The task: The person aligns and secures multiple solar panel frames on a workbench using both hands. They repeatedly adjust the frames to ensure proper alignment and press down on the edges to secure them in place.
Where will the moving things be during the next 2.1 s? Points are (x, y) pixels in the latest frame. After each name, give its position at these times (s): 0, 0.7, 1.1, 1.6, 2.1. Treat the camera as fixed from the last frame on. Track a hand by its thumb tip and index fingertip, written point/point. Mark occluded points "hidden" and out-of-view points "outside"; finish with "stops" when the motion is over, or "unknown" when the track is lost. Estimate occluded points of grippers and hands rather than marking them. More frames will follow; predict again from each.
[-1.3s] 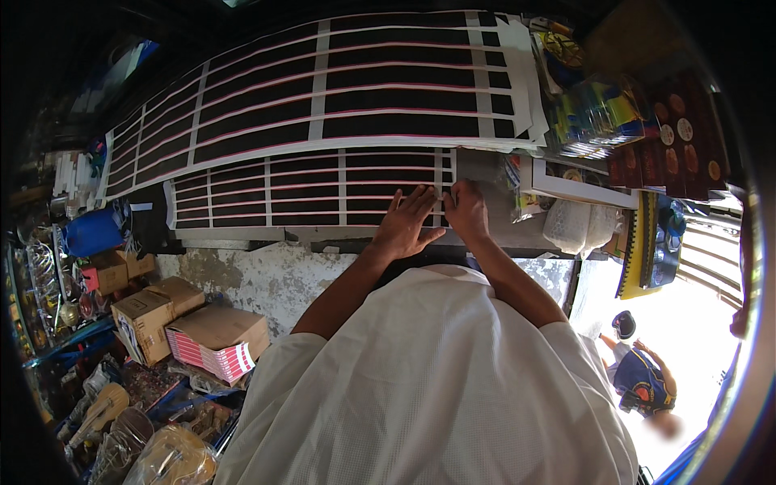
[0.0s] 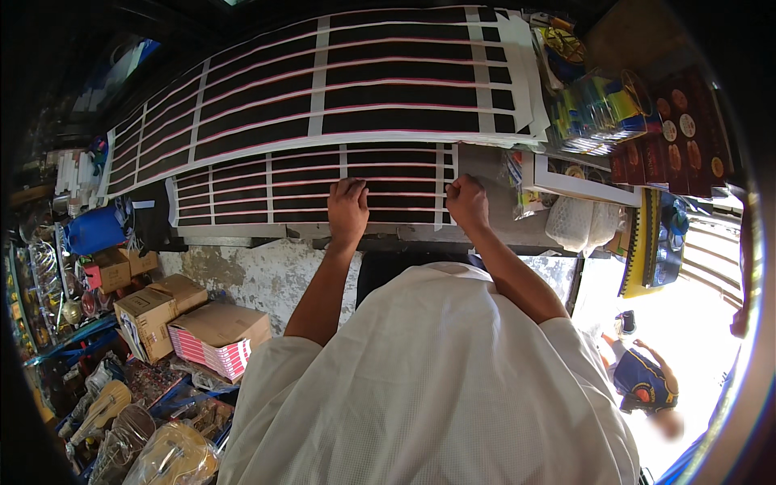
left hand: (365, 189)/(365, 182) (412, 186)/(412, 183) (430, 186)/(430, 184) stops

